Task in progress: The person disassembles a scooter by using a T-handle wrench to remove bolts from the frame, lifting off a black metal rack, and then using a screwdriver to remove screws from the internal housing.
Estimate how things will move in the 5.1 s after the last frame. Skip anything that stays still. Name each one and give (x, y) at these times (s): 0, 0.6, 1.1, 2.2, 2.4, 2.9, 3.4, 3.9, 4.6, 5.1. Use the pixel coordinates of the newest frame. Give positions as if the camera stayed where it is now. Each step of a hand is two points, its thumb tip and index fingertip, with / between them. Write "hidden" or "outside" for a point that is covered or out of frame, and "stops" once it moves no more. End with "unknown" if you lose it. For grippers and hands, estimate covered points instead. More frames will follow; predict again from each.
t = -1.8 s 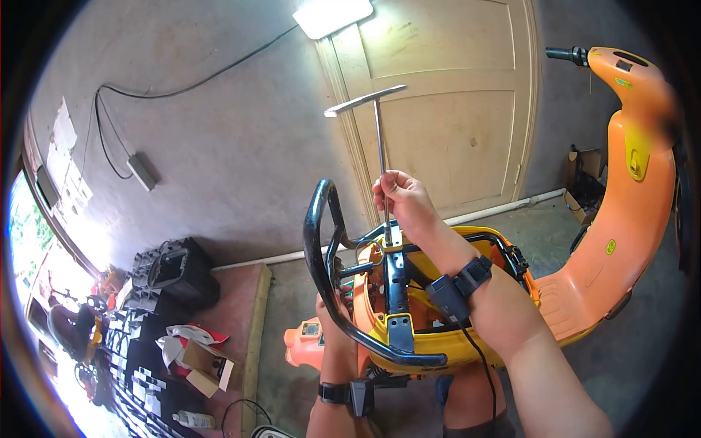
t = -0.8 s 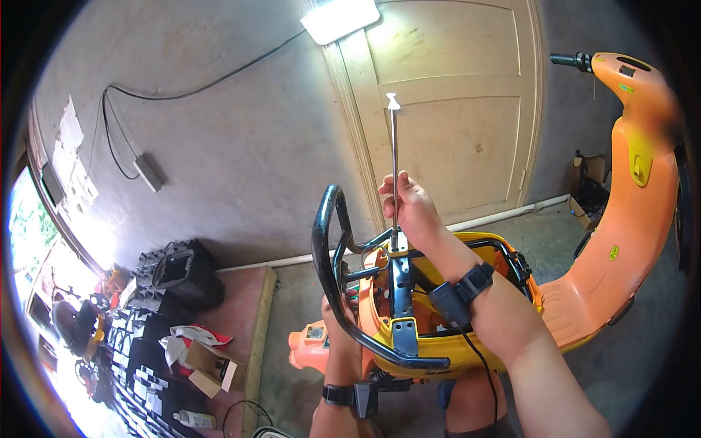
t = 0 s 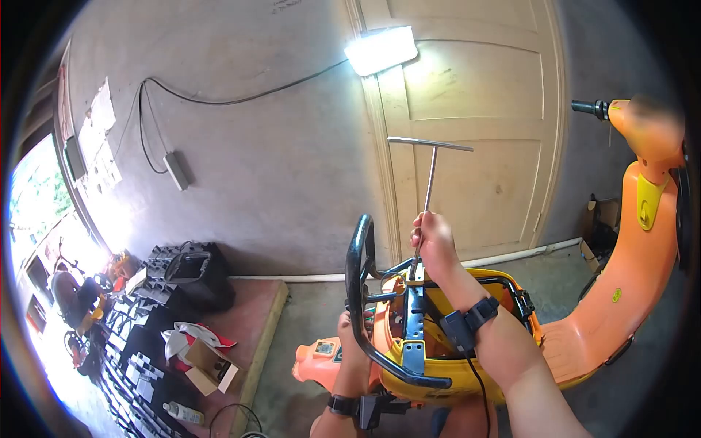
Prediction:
metal T-handle wrench: (428, 193) (407, 194) (421, 193) (401, 235) (404, 221) (428, 159) (410, 202) (357, 311) (319, 402) (314, 412)
left hand: (359, 309)/(360, 311) (355, 311)/(362, 311) (359, 308)/(361, 311) (360, 309)/(367, 309) (359, 306)/(369, 307) (366, 300)/(369, 300) (356, 299)/(362, 297) (342, 352)/(360, 369) outside outside
right hand: (429, 210)/(420, 217) (412, 217)/(403, 221) (405, 225)/(401, 245) (411, 274)/(419, 266) (410, 264)/(417, 257) (438, 218)/(440, 221) (460, 187)/(448, 182) (349, 401)/(356, 392) outside outside

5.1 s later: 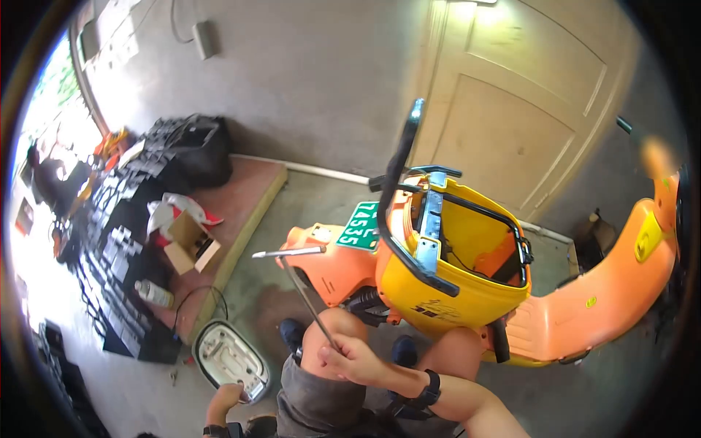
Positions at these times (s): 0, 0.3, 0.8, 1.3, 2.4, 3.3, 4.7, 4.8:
metal T-handle wrench: (306, 298) (447, 271) (512, 287) (505, 264) (476, 258) (439, 251) (434, 252) (434, 252)
black tubular metal rack: (388, 203) (388, 203) (391, 196) (390, 191) (294, 197) (311, 222) (333, 217) (324, 222)
left hand: (241, 385)/(247, 397) (270, 301)/(274, 298) (395, 215)/(378, 173) (390, 212)/(396, 184) (296, 222)/(283, 200) (310, 239)/(295, 222) (309, 239)/(319, 219) (307, 242)/(313, 218)
right hand: (323, 350)/(325, 360) (425, 325)/(397, 340) (483, 318)/(452, 328) (473, 304)/(444, 318) (453, 299)/(426, 316) (428, 292)/(408, 312) stops

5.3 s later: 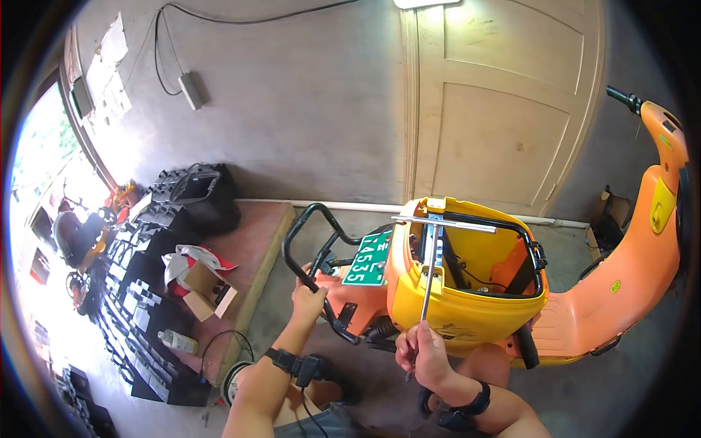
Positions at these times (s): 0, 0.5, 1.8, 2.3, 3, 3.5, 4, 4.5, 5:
metal T-handle wrench: (430, 276) (431, 276) outside outside (465, 432) hidden hidden hidden hidden
black tubular metal rack: (319, 266) (325, 273) (344, 250) stops
black and orange screwdriver: hidden hidden outside outside outside (513, 432) (598, 311) (502, 222) (491, 176)
left hand: (324, 290)/(308, 266) (332, 295)/(324, 291) (408, 258)/(415, 248) (386, 241)/(388, 229) (400, 243)/(403, 234) (427, 262)/(425, 259) (429, 285)/(435, 269) (430, 288)/(417, 251) (423, 284)/(412, 246)
right hand: (427, 321)/(413, 345) (425, 321)/(412, 345) outside outside outside outside (633, 356)/(622, 243) (514, 219)/(535, 165) (485, 182)/(503, 146)

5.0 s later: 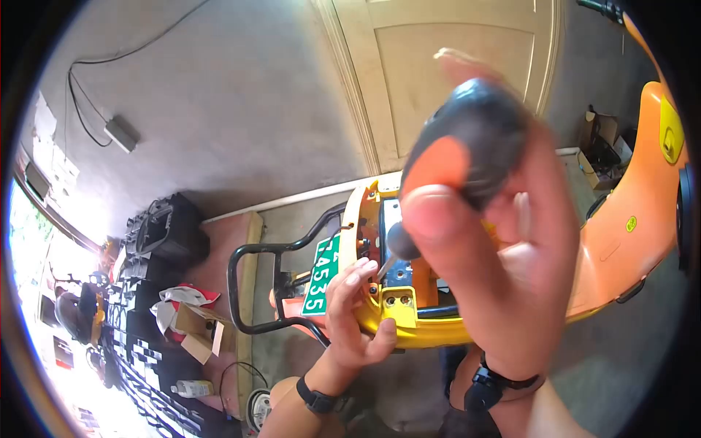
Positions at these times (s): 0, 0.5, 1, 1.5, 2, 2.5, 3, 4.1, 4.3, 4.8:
black and orange screwdriver: (449, 164) (407, 164) (359, 184) (329, 202) (304, 213) (260, 245) (256, 217) (255, 227) (280, 231) (247, 217)
left hand: (389, 316)/(357, 274) (378, 309)/(364, 273) (379, 307)/(363, 276) (381, 310)/(368, 280) (373, 309)/(357, 275) (191, 280)/(227, 176) (209, 237)/(238, 169) (185, 247)/(221, 152) (201, 261)/(234, 165) (272, 222)/(253, 182)
right hand: (425, 216)/(465, 80) (362, 218)/(412, 98) (333, 241)/(371, 137) (320, 265)/(341, 154) (320, 278)/(316, 202) (326, 268)/(302, 241) (309, 260)/(309, 212) (310, 269)/(294, 231) (295, 289)/(312, 214) (320, 270)/(303, 213)

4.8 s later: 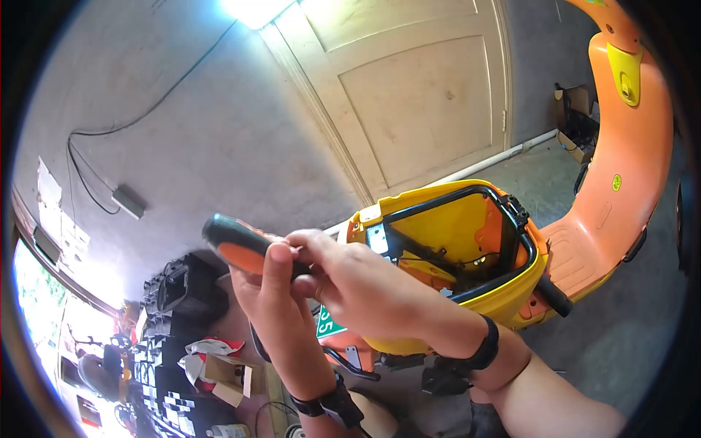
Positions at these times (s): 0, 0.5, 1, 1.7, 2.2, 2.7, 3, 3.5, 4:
black and orange screwdriver: (252, 249) (252, 250) (248, 245) (263, 265) (262, 245) (256, 252) (251, 283) (258, 276) (250, 285)
left hand: (268, 251)/(254, 230) (208, 265)/(221, 217) (246, 249)/(224, 250) (228, 276)/(225, 248) (225, 266)/(239, 220) (254, 257)/(237, 245) (220, 298)/(194, 231) (224, 278)/(219, 242) (186, 302)/(193, 240)
right hand: (310, 284)/(291, 245) (298, 281)/(292, 235) (299, 286)/(288, 251) (294, 301)/(284, 260) (314, 276)/(301, 247) (297, 283)/(300, 262) (301, 301)/(288, 285) (287, 298)/(282, 253) (291, 300)/(276, 280)

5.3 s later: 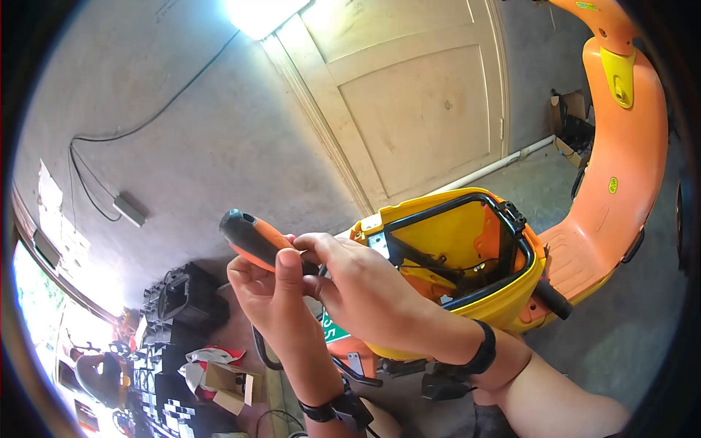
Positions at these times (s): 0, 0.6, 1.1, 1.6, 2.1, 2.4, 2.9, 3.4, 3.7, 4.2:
black and orange screwdriver: (263, 243) (257, 265) (272, 237) (270, 248) (269, 241) (268, 244) (272, 229) (287, 217) (270, 238) (265, 241)
left hand: (281, 253)/(264, 244) (265, 264)/(254, 248) (269, 254)/(256, 230) (246, 265)/(242, 233) (279, 247)/(251, 239) (289, 251)/(254, 233) (268, 238)/(256, 215) (289, 234)/(262, 218) (263, 241)/(272, 220) (263, 244)/(269, 219)
right hand: (309, 279)/(302, 245) (298, 295)/(292, 244) (309, 278)/(303, 234) (323, 276)/(305, 238) (299, 285)/(302, 230) (310, 278)/(301, 237) (313, 270)/(306, 243) (327, 262)/(317, 217) (315, 275)/(307, 227) (320, 268)/(305, 218)

